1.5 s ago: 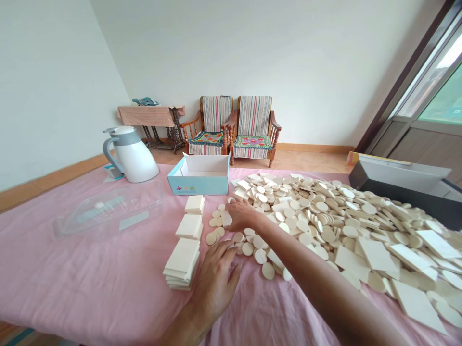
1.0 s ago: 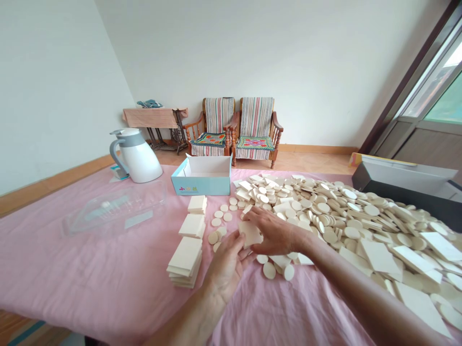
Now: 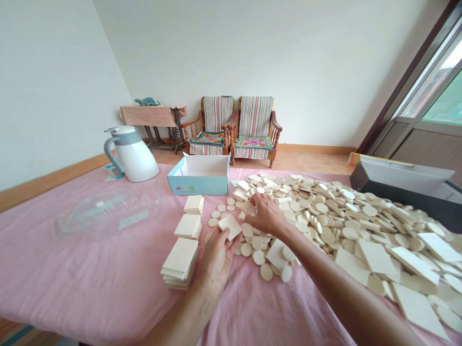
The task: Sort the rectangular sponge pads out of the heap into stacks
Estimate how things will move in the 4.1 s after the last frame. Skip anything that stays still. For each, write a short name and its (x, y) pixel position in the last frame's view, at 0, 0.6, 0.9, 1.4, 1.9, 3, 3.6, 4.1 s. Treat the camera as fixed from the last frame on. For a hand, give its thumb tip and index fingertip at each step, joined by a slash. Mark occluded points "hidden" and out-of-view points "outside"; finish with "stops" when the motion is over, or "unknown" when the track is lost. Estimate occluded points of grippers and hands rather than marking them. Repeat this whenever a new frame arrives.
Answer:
small stack of cream rectangular sponge pads: (230, 227) (230, 228) (231, 228) (266, 212) (281, 207) (280, 208) (252, 203) (214, 207)
left hand: (230, 230)/(230, 222) (227, 228)/(226, 224) (226, 227)/(226, 223) (244, 222)/(242, 208) (244, 210)/(236, 207) (248, 249)/(237, 227) (264, 263)/(264, 242) (241, 275)/(242, 247)
right hand: (245, 216)/(251, 205) (250, 212)/(248, 209) (240, 241)/(223, 215) (265, 224)/(262, 204) (276, 220)/(277, 200) (275, 219)/(277, 203) (250, 215)/(251, 200) (212, 217)/(216, 202)

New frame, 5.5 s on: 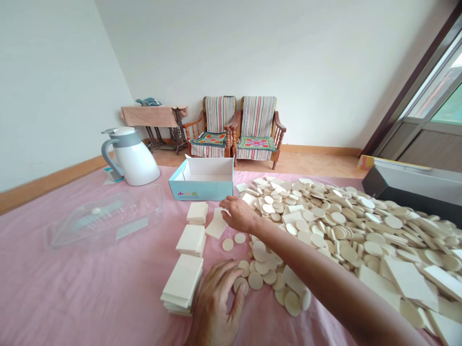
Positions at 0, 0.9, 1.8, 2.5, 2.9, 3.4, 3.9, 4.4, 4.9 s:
small stack of cream rectangular sponge pads: (217, 224) (226, 219) (226, 215) (229, 219) stops
cream rectangular sponge pad: hidden hidden (245, 188) (249, 191) (241, 196) (228, 209) (226, 210) hidden hidden
left hand: (241, 282)/(245, 273) (211, 221)/(211, 207) (216, 220)/(223, 210) (247, 205)/(254, 202) (240, 202)/(240, 196) (231, 215)/(221, 215) (227, 225)/(232, 207) (248, 203)/(245, 197) (250, 202)/(249, 192)
right hand: (224, 211)/(221, 209) (230, 228)/(228, 215) (299, 250)/(293, 235) (314, 239)/(308, 234) (315, 240)/(309, 236) (312, 242)/(305, 238) stops

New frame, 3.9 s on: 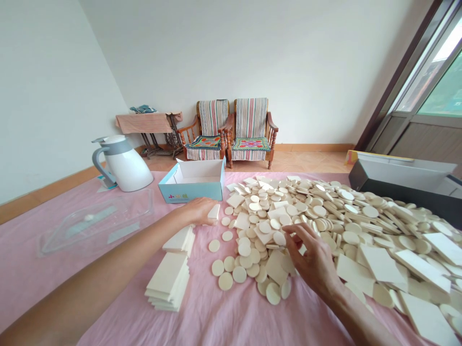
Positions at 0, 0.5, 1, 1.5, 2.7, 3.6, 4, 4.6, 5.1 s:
cream rectangular sponge pad: hidden (236, 196) (237, 195) (215, 204) (213, 210) hidden hidden hidden hidden
left hand: (215, 224)/(220, 207) (235, 203)/(232, 197) (237, 202)/(237, 192) (219, 207)/(209, 207) (206, 227)/(216, 209) (210, 227)/(223, 204) (210, 226)/(223, 205) (213, 226)/(224, 206) (214, 225)/(224, 207)
right hand: (288, 236)/(283, 233) (289, 237)/(282, 234) (289, 236)/(283, 235) (288, 238)/(282, 238) (224, 217)/(220, 204) (273, 304)/(251, 262) (262, 259)/(247, 235) (243, 234)/(230, 215) (243, 264)/(228, 243)

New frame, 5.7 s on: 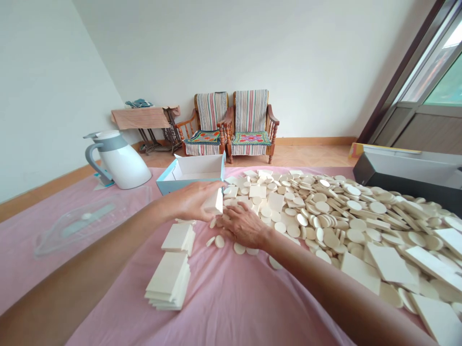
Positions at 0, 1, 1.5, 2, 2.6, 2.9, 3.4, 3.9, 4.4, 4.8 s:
small stack of cream rectangular sponge pads: (214, 202) (253, 282) stops
cream rectangular sponge pad: hidden (295, 257) hidden hidden (296, 249) (296, 254) (276, 241) (276, 238) (269, 238) (248, 276)
cream round sponge pad: (211, 240) (216, 249) hidden hidden hidden hidden hidden hidden hidden hidden
left hand: (213, 215)/(229, 189) (253, 302)/(268, 265) (240, 262)/(218, 226) (245, 218)/(236, 204) (248, 251)/(244, 232) (243, 295)/(235, 257) (238, 297)/(239, 268) (236, 296)/(240, 274) (235, 297)/(238, 274) (239, 298)/(235, 269)
right hand: (223, 229)/(221, 224) (294, 234)/(294, 230) (288, 250)/(295, 243) (296, 247)/(303, 243) (291, 254)/(297, 235) (300, 267)/(293, 239) (273, 251)/(277, 233) (272, 238)/(286, 231) (266, 251)/(268, 233) (253, 305)/(248, 255)

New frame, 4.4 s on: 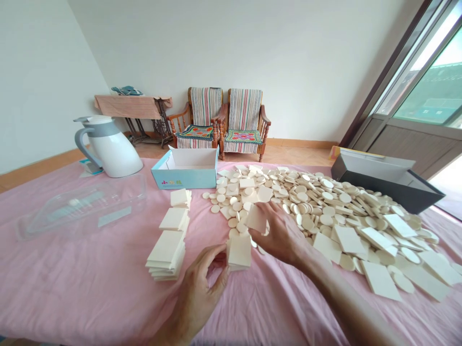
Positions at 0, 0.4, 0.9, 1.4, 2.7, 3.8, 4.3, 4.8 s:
small stack of cream rectangular sponge pads: (240, 252) (240, 252) (238, 252) (236, 252) (235, 264) (192, 202) (199, 203) (199, 203)
cream rectangular sponge pad: (256, 219) (237, 247) (238, 248) hidden hidden hidden hidden hidden
cream rectangular sponge pad: hidden hidden hidden (246, 184) (246, 184) (246, 184) (233, 173) (254, 180)
left hand: (225, 267)/(228, 248) (229, 267)/(226, 244) (233, 283)/(226, 246) (217, 280)/(216, 261) (230, 313)/(238, 322) unknown
right hand: (253, 229)/(256, 215) (241, 269)/(238, 232) (257, 275)/(248, 238) (240, 277)/(231, 218) (248, 276)/(225, 247) (200, 217)/(195, 198) (233, 184)/(227, 177) (262, 190)/(248, 183)

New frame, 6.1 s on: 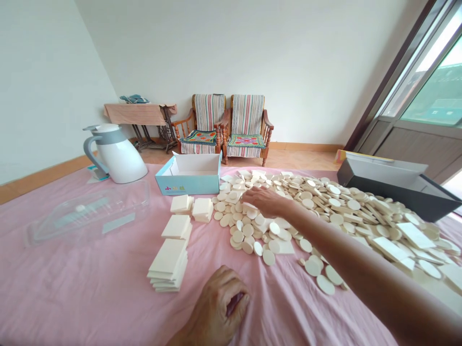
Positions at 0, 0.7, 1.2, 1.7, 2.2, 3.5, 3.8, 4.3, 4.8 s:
cream rectangular sponge pad: (269, 203) (269, 203) (269, 203) (269, 203) (271, 205) (234, 266) stops
cream rectangular sponge pad: (247, 199) (247, 199) (250, 201) (232, 266) (233, 267) (234, 274) stops
cream rectangular sponge pad: hidden hidden hidden hidden hidden (271, 204) (272, 205) (237, 258) (237, 259)
left hand: (247, 293)/(250, 305) (245, 292)/(248, 304) (244, 290)/(248, 300) (221, 271)/(221, 252) (226, 280)/(227, 254) (227, 281)/(229, 253) (229, 281)/(229, 254) (218, 283)/(223, 252) (218, 281)/(223, 251)
right hand: (262, 206)/(243, 203) (259, 207)/(244, 200) (256, 211)/(248, 199) (230, 284)/(233, 263) (271, 211)/(276, 205) (259, 236)/(261, 216) (280, 218)/(269, 204) (243, 272)/(235, 241) (253, 217)/(249, 203)

